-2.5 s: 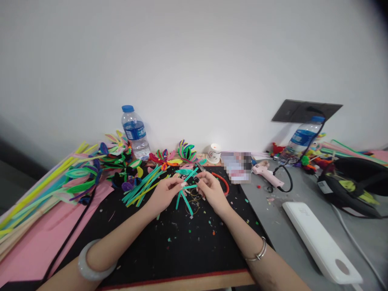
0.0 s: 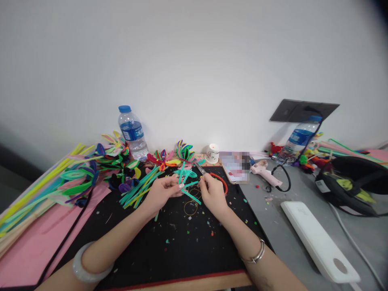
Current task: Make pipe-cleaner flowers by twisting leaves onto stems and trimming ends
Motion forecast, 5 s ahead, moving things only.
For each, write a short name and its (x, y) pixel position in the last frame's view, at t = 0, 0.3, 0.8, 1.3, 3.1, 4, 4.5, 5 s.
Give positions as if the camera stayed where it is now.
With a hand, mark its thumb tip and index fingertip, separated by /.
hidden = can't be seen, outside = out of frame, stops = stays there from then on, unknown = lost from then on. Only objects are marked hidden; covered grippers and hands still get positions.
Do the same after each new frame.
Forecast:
teal pipe-cleaner leaf bundle: (184, 187) (186, 188) (178, 179) (186, 188) (180, 181) (187, 196) stops
left hand: (186, 185)/(183, 184) (187, 188)/(185, 187) (178, 178)/(176, 170) (185, 187)/(184, 178) (180, 181)/(178, 172) (187, 193)/(187, 181) (185, 191)/(186, 178) (185, 190)/(186, 177)
right hand: (202, 180)/(201, 187) (203, 179)/(203, 187) (195, 184)/(195, 183) (190, 188)/(191, 188) (204, 175)/(205, 185) (193, 188)/(198, 193) (197, 182)/(201, 190) (198, 182)/(201, 189)

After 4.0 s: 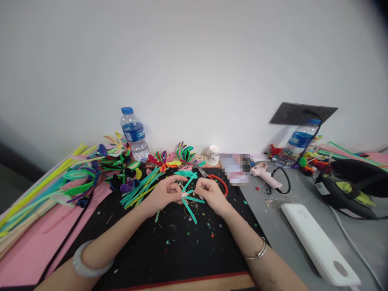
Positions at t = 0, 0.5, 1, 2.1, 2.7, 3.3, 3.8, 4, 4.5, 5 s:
teal pipe-cleaner leaf bundle: (188, 196) (188, 195) (188, 195) (188, 184) stops
left hand: (188, 194)/(188, 181) (186, 192)/(186, 179) (186, 191)/(186, 178) (183, 186)/(184, 183) (183, 188)/(186, 186) (184, 189)/(188, 185) (186, 193)/(190, 194) (184, 192)/(187, 193) (183, 190)/(189, 186) (183, 189)/(188, 185)
right hand: (193, 189)/(199, 194) (197, 183)/(201, 191) (198, 183)/(202, 190) (196, 181)/(197, 181) (196, 184)/(196, 186) (197, 180)/(197, 183) stops

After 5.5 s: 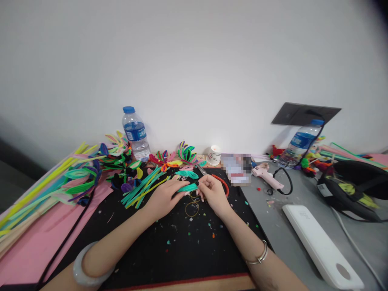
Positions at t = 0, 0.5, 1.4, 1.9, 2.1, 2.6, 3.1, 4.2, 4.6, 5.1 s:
teal pipe-cleaner leaf bundle: (189, 188) (188, 193) (189, 199) (188, 202) (194, 199) (189, 199) (182, 209) (166, 168) stops
red and yellow scissors: (212, 179) (212, 179) (212, 179) (212, 179) (212, 179) (212, 179) (212, 179) (209, 175) (198, 184) (193, 190)
left hand: (186, 192)/(190, 186) (188, 195)/(184, 210) (189, 197)/(185, 213) (193, 197)/(189, 211) (190, 199)/(188, 213) (188, 195)/(184, 210) (192, 198)/(188, 210) (166, 170)/(170, 176) (167, 175)/(171, 173) (165, 174)/(168, 173)
right hand: (196, 183)/(198, 186) (193, 188)/(194, 187) (192, 190)/(196, 202) (195, 185)/(197, 198) (194, 183)/(196, 198) (191, 191)/(197, 201) (192, 192)/(200, 203) (209, 181)/(216, 181) (195, 191)/(203, 192) (190, 198)/(200, 197)

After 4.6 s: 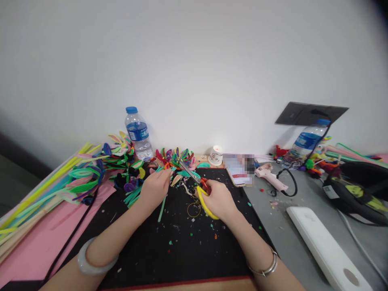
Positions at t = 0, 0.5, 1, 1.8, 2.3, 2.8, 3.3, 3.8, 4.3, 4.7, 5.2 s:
teal pipe-cleaner leaf bundle: (169, 170) (170, 169) (172, 172) (173, 176) (170, 178) (171, 175) (174, 173) (173, 174) (170, 174) (169, 186) (171, 180)
red and yellow scissors: (201, 184) (196, 190) (193, 193) (195, 193) (198, 193) (196, 191) (195, 192) (195, 194) (198, 193) (200, 195) (200, 191)
left hand: (169, 176)/(173, 173) (168, 174)/(170, 174) (173, 177)/(173, 181) (175, 175)/(175, 188) (175, 178)/(172, 185) (177, 177)/(177, 170) (173, 177)/(176, 173) (172, 175)/(175, 174) (176, 175)/(176, 176) (175, 179)/(172, 182) (177, 174)/(179, 174)
right hand: (197, 191)/(205, 193) (192, 199)/(202, 197) (190, 199)/(199, 202) (191, 199)/(200, 203) (196, 202)/(208, 204) (192, 197)/(205, 205) (191, 197)/(204, 206) (190, 198)/(203, 206) (194, 200)/(206, 203) (197, 203)/(208, 202) (198, 198)/(207, 201)

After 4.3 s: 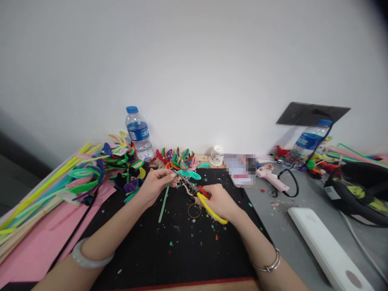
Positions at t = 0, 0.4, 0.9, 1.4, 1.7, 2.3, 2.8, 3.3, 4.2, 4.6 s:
teal pipe-cleaner leaf bundle: (171, 174) (170, 186) (172, 180) (172, 180) (172, 178) (172, 179) (173, 182) (174, 185) (185, 186) (192, 187)
red and yellow scissors: (199, 193) (201, 196) (201, 192) (202, 192) (201, 192) (200, 192) (202, 192) (202, 192) (212, 181) (213, 179)
left hand: (176, 175)/(177, 177) (176, 179)/(173, 182) (178, 174)/(179, 174) (179, 176)/(179, 177) (178, 175)/(177, 178) (179, 177)/(177, 179) (178, 179)/(176, 184) (181, 182)/(179, 187) (185, 180)/(184, 179) (190, 188)/(189, 187)
right hand: (195, 201)/(207, 204) (198, 203)/(209, 203) (198, 198)/(208, 201) (206, 195)/(209, 200) (201, 196)/(206, 199) (204, 195)/(205, 199) (202, 197)/(209, 197) (199, 201)/(210, 197) (213, 178)/(213, 176) (198, 190)/(198, 198)

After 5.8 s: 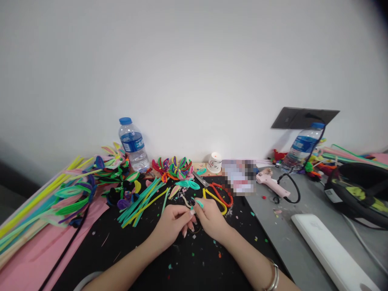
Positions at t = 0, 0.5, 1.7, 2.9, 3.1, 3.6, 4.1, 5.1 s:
teal pipe-cleaner leaf bundle: (196, 206) (193, 207) (195, 186) stops
yellow pipe cleaner: (146, 205) (146, 205) hidden (161, 191) (163, 198) (166, 218) (163, 228) (165, 226)
light green pipe cleaner: (166, 200) (166, 200) (166, 200) (166, 200) (176, 215) (180, 220) (177, 223) (192, 219)
left hand: (197, 211)/(195, 225) (191, 207)/(187, 223) (162, 188)/(161, 191) (168, 190)/(168, 193) (175, 190)/(173, 192) (181, 204)/(179, 201) (178, 208)/(175, 208) (185, 197)/(192, 199)
right hand: (194, 203)/(197, 217) (198, 199)/(201, 212) (209, 188)/(204, 188) (207, 190)/(200, 195) (205, 191)/(200, 196) (197, 202)/(194, 205) (200, 199)/(197, 207) (201, 193)/(200, 199)

